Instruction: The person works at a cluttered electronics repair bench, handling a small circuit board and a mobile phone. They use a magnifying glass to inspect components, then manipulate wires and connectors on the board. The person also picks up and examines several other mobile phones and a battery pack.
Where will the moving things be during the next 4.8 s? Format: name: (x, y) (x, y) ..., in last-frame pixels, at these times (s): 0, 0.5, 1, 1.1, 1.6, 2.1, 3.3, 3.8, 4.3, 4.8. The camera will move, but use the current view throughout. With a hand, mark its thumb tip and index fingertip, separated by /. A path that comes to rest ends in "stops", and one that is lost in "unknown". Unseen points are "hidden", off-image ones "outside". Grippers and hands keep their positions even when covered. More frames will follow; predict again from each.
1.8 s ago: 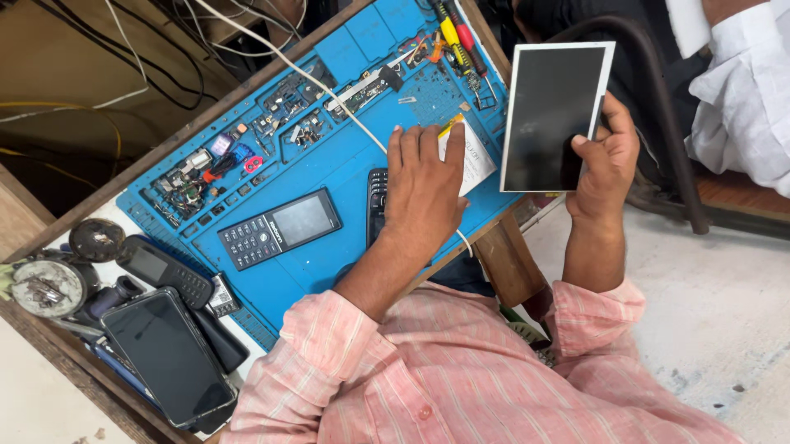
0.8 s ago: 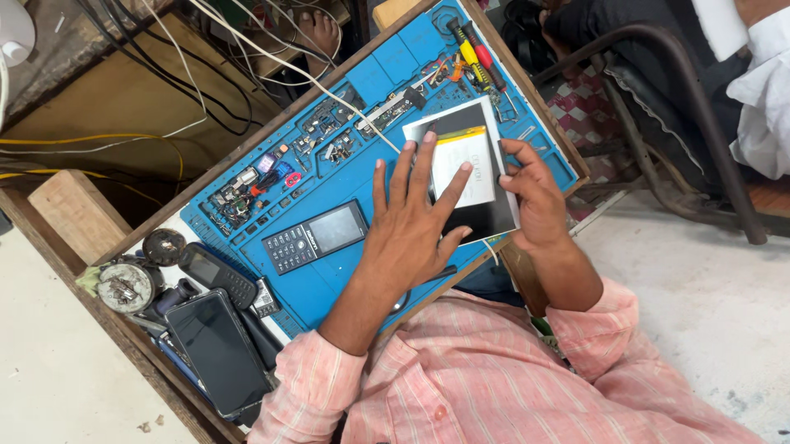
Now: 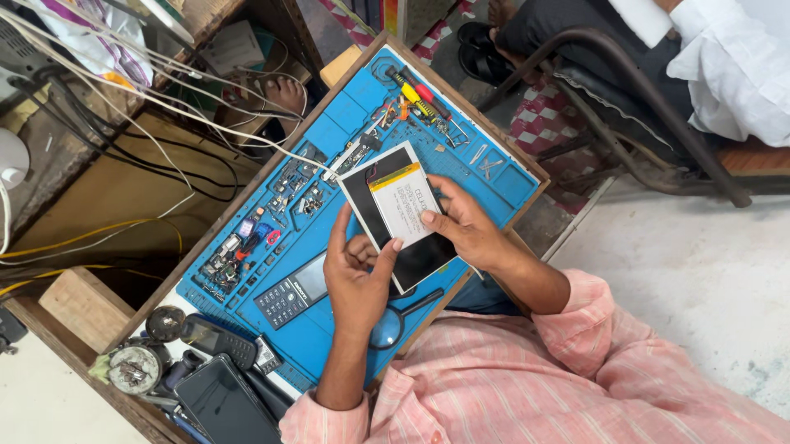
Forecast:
white-framed tablet display panel: (397, 218) (461, 117) hidden hidden hidden hidden hidden hidden hidden hidden
flat white battery pack with yellow tape: (406, 206) (471, 107) hidden hidden hidden hidden hidden hidden hidden hidden
navy rectangular keypad phone: (300, 290) (300, 290) (290, 274) (289, 279) (290, 289) (297, 258) (276, 317) (278, 319) (364, 286) (373, 278)
black magnifying glass: (386, 328) (386, 328) (386, 328) (386, 328) (386, 328) (386, 328) (386, 328) (356, 228) (276, 197) (270, 199)
left hand: (396, 244)/(348, 201) (380, 257)/(357, 217) (354, 282)/(317, 254) (351, 286)/(317, 257) (349, 291)/(318, 264) (333, 260)/(312, 228) (271, 322)/(266, 264) (295, 331)/(259, 286) (394, 299)/(367, 257) (400, 292)/(375, 257)
right hand: (425, 215)/(416, 177) (497, 141)/(491, 91) outside outside outside (513, 26)/(513, 17) (388, 271)/(377, 230) (384, 226)/(383, 216) (306, 181)/(296, 168) (264, 244)/(248, 237)

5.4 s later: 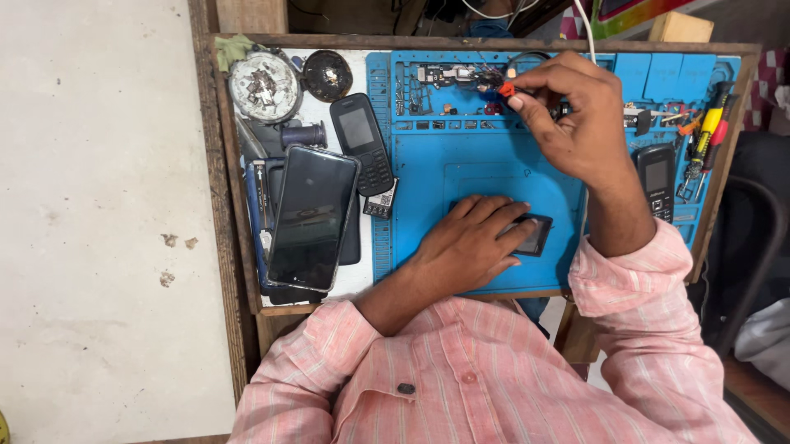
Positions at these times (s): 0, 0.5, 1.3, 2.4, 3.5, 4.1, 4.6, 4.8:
navy rectangular keypad phone: (500, 229) (481, 214) stops
red and black clip with wires: (506, 90) (514, 110) (550, 85) (462, 91) (441, 75) stops
smartphone in clear case: (312, 218) (312, 218) (312, 218) (320, 215) (312, 191) (133, 260) (160, 257) (152, 254)
keypad phone with blue back: (362, 144) (362, 144) (362, 144) (362, 144) (357, 138) (379, 184) (385, 157) (385, 157)
stack of opened phone bodies: hidden hidden hidden hidden hidden (253, 236) (238, 247) (241, 233)
left hand: (514, 266)/(531, 226) (476, 159)/(444, 104) (435, 96)/(436, 91) (308, 161)/(282, 133) (338, 229)/(261, 173) (111, 287)/(129, 216) (124, 294)/(145, 210) (114, 295)/(142, 209)
right hand: (514, 98)/(516, 84) (519, 121)/(517, 110) (556, 94)/(555, 88) (472, 109)/(482, 88) (400, 155)/(357, 140) (388, 215)/(326, 179) (276, 227)/(218, 220) (283, 210)/(229, 205)

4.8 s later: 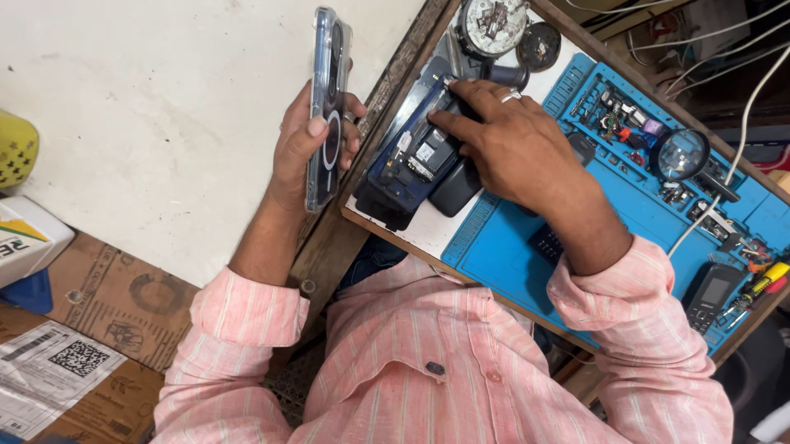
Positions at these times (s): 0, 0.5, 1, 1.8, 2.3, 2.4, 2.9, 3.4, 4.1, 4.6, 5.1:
stack of opened phone bodies: (421, 146) (421, 133) (421, 132) (421, 132) (421, 132) (421, 132) (421, 132) (421, 132) (402, 140) (405, 151) (407, 176)
small black plastic phone part: hidden hidden (407, 215) (415, 216) (424, 215) (426, 217) (438, 216) (403, 154) (396, 166) (398, 174) (405, 194)
left hand: (321, 122)/(346, 66) (321, 121)/(345, 62) (325, 123)/(348, 64) (330, 121)/(344, 58) (327, 125)/(342, 61) (327, 124)/(342, 60) (325, 122)/(340, 61) (327, 124)/(336, 60) (322, 125)/(332, 61) (325, 126)/(334, 66) (317, 138)/(325, 79)
right hand: (470, 151)/(434, 116) (457, 173)/(436, 135) (422, 241)/(401, 214) (424, 243)/(414, 223) (429, 237)/(443, 201) (432, 239)/(446, 206) (451, 226)/(462, 221) (423, 151)/(415, 134) (444, 169)/(386, 121) (450, 160)/(395, 114) (454, 184)/(389, 141)

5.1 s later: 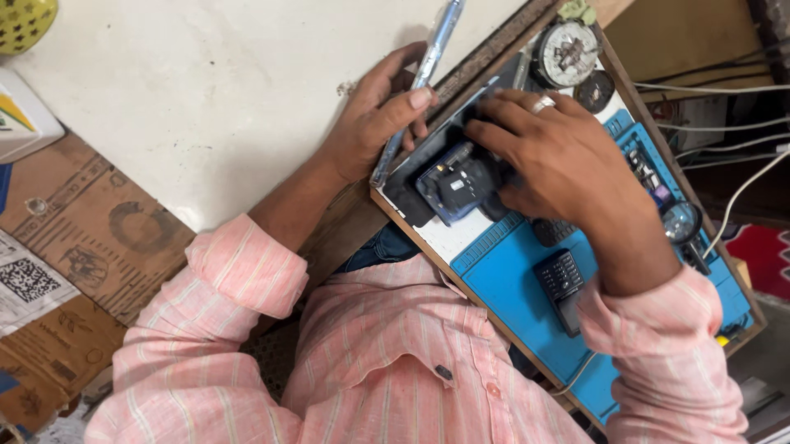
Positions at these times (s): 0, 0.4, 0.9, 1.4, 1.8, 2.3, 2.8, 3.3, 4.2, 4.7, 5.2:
smartphone in clear case: (417, 89) (420, 92) (427, 96) (447, 219) (434, 171) (426, 99) (427, 94) (435, 91) (444, 104) stops
black phone back cover: (497, 201) (497, 201) (497, 201) (497, 201) (497, 201) (497, 201) (497, 201) (497, 201) (497, 201) (530, 175) (509, 111)
stack of opened phone bodies: (475, 166) (535, 197) (523, 174) (608, 209) (547, 163) (473, 137) (485, 144) stops
small black plastic phone part: (463, 184) (524, 211) (512, 185) (593, 218) (531, 172) (445, 170) stops
small red rubber band: hidden (467, 200) (467, 200) (467, 200) (467, 200) (467, 200) (467, 200) (457, 213) (532, 118) (527, 119) hidden
left hand: (423, 96)/(428, 45) (422, 100)/(426, 48) (433, 118)/(432, 50) (455, 238)/(469, 199) (427, 165)/(489, 167) (400, 99)/(474, 87) (404, 89)/(471, 80) (412, 85)/(476, 82) (438, 101)/(479, 89) (457, 113)/(474, 95) (445, 102)/(481, 86)
right hand: (513, 190)/(473, 128) (565, 227)/(536, 155) (552, 206)/(532, 129) (620, 244)/(626, 168) (576, 196)/(571, 118) (508, 141)/(477, 99) (476, 213)/(476, 194) (446, 231)/(449, 209) (546, 113)/(551, 104) (505, 219)/(559, 145) (488, 158)/(551, 77)

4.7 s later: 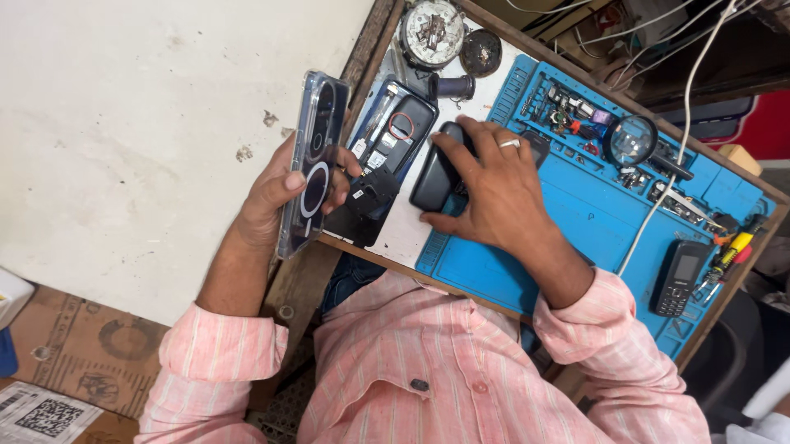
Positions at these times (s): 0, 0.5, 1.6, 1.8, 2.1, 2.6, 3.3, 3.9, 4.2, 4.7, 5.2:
smartphone in clear case: (312, 164) (308, 160) (322, 167) (325, 168) (326, 171) (322, 168) (328, 169) (325, 164) (435, 163) (493, 143) (287, 147)
keypad phone with blue back: (526, 160) (526, 160) (526, 160) (526, 160) (526, 160) (526, 160) (526, 160) (526, 160) (526, 160) (526, 160) (517, 176)
small phone battery with white label: hidden hidden (477, 173) (469, 157) (469, 157) (469, 157) (480, 156) (587, 206) (588, 208) (571, 210) (571, 210)
black phone back cover: (439, 166) (393, 117) (384, 115) stops
left hand: (298, 176)/(338, 130) (286, 169)/(340, 119) (320, 178)/(349, 118) (323, 180)/(351, 118) (325, 183)/(352, 119) (322, 179)/(349, 116) (321, 178)/(353, 121) (338, 180)/(351, 118) (450, 201)/(426, 108) (504, 177)/(485, 86) (275, 157)/(289, 96)
right hand: (430, 221)/(441, 134) (384, 176)/(397, 80) (469, 203)/(488, 154) (468, 184)/(485, 136) (465, 114)/(481, 98) (476, 148)/(495, 119) (502, 184)/(473, 141) (571, 223)/(610, 199) (581, 224)/(619, 202) (572, 253)/(607, 222) (496, 222)/(520, 157)

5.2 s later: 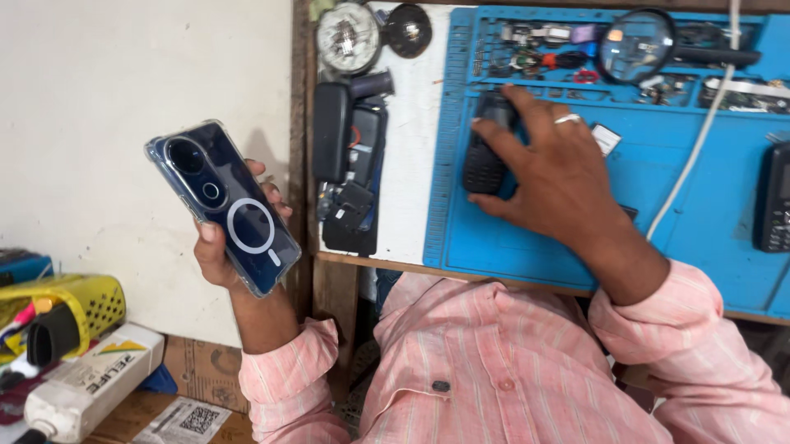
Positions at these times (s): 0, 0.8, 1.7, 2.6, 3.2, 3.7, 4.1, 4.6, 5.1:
navy rectangular keypad phone: (597, 207) (597, 207) (597, 207) (597, 207) (597, 207) (597, 207) (597, 207) (597, 207) (579, 224)
smartphone in clear case: (226, 207) (237, 217) (241, 211) (242, 214) (237, 214) (239, 207) (408, 201) (462, 148) (460, 145)
keypad phone with blue back: (490, 143) (552, 133) (449, 201) (449, 201) (446, 201) (481, 218) (733, 162) (735, 164) (745, 172)
dark purple spool: (372, 85) (372, 85) (381, 82) (452, 17) stops
left hand: (203, 226)/(224, 158) (225, 229)/(247, 178) (224, 216)/(241, 167) (221, 218)/(244, 170) (217, 219)/(241, 174) (229, 221)/(246, 168) (434, 236)/(386, 144) (484, 178)/(437, 93) (485, 175)/(429, 103)
right hand: (477, 202)/(478, 123) (620, 99)/(577, 100) (395, 119)/(392, 80) (443, 45)/(456, 5) (468, 250)/(429, 171) (467, 264)/(468, 181) (665, 210)/(723, 133) (634, 220)/(696, 177) (585, 252)/(614, 210)

